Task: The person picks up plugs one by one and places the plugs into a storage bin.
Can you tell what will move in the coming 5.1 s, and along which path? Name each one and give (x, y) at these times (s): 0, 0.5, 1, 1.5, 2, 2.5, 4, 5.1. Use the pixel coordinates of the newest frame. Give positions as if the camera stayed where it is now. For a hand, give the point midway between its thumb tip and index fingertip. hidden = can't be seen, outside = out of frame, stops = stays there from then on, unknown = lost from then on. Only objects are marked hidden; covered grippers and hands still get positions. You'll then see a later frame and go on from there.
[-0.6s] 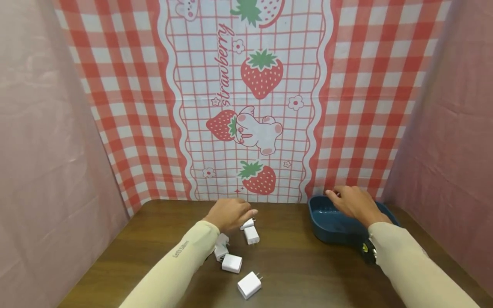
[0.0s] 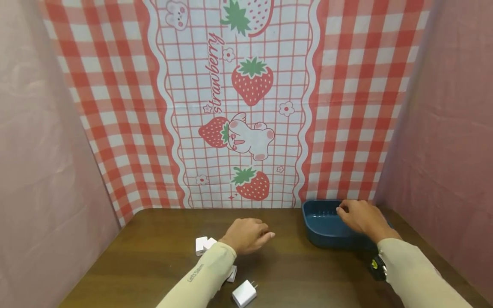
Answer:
dark blue plastic storage bin: (339, 225) (339, 225) (339, 225) (339, 225) (345, 220) (345, 220) (334, 222) (328, 228)
left hand: (274, 232) (295, 226) (308, 227) (316, 229) (320, 234) (318, 237) (305, 238) (305, 240)
right hand: (341, 209) (346, 220) (346, 224) (347, 227) (347, 225) (346, 226) (337, 238) (371, 227)

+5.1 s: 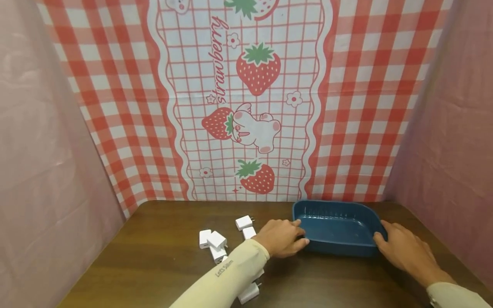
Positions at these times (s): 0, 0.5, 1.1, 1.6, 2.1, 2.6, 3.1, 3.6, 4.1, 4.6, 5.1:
dark blue plastic storage bin: (338, 228) (329, 229) (315, 229) (314, 229) (313, 230) (308, 233) stops
white charger plug: (249, 233) (249, 233) (249, 233) (249, 233) (249, 233) (252, 236) (252, 235) (253, 234) (252, 230) (251, 217) (264, 212)
left hand: (312, 237) (301, 237) (285, 235) (266, 228) (255, 235) (256, 234) (255, 234) (257, 233) (252, 231) (255, 213) (264, 214)
right hand: (380, 225) (372, 226) (356, 227) (354, 227) (354, 228) (348, 231) stops

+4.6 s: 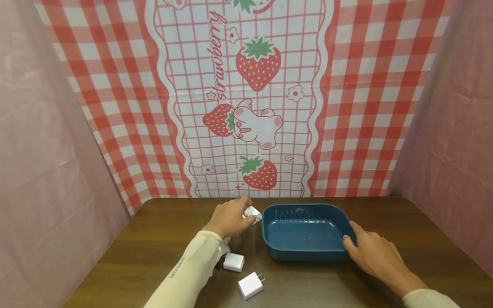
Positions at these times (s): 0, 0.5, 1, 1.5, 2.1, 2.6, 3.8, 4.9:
white charger plug: (253, 214) (266, 209) (280, 220) (286, 227) (290, 237) (288, 241) (285, 239) (285, 239)
left hand: (257, 209) (266, 211) (279, 225) (285, 231) (288, 240) (291, 236) (241, 231) (229, 237)

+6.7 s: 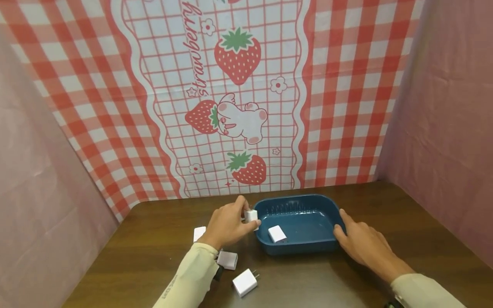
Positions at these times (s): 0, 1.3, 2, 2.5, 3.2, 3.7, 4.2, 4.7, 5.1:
white charger plug: (251, 216) (281, 230) (299, 239) stops
left hand: (258, 216) (287, 231) (288, 227) (275, 219) (239, 219) (229, 231) (223, 240) (225, 246) (222, 248)

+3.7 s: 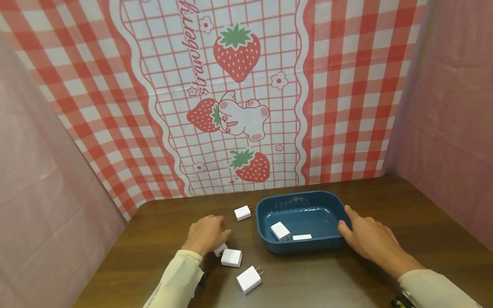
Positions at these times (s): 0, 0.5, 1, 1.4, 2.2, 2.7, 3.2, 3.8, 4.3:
white charger plug: (220, 249) (220, 249) (219, 249) (220, 246) (217, 242) (226, 233) (249, 225) (272, 218) (290, 236)
left hand: (232, 228) (227, 238) (229, 244) (226, 246) (224, 239) (233, 230) (254, 223) (275, 220) (278, 223)

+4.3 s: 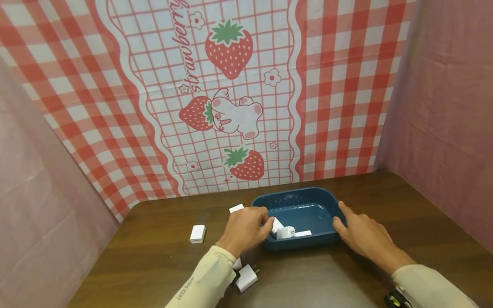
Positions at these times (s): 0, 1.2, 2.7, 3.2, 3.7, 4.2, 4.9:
white charger plug: (198, 234) (198, 234) hidden (204, 233) (206, 234) (206, 237) (211, 235)
left hand: (273, 221) (261, 224) (214, 226) (212, 231) (216, 232) (212, 236) (218, 230)

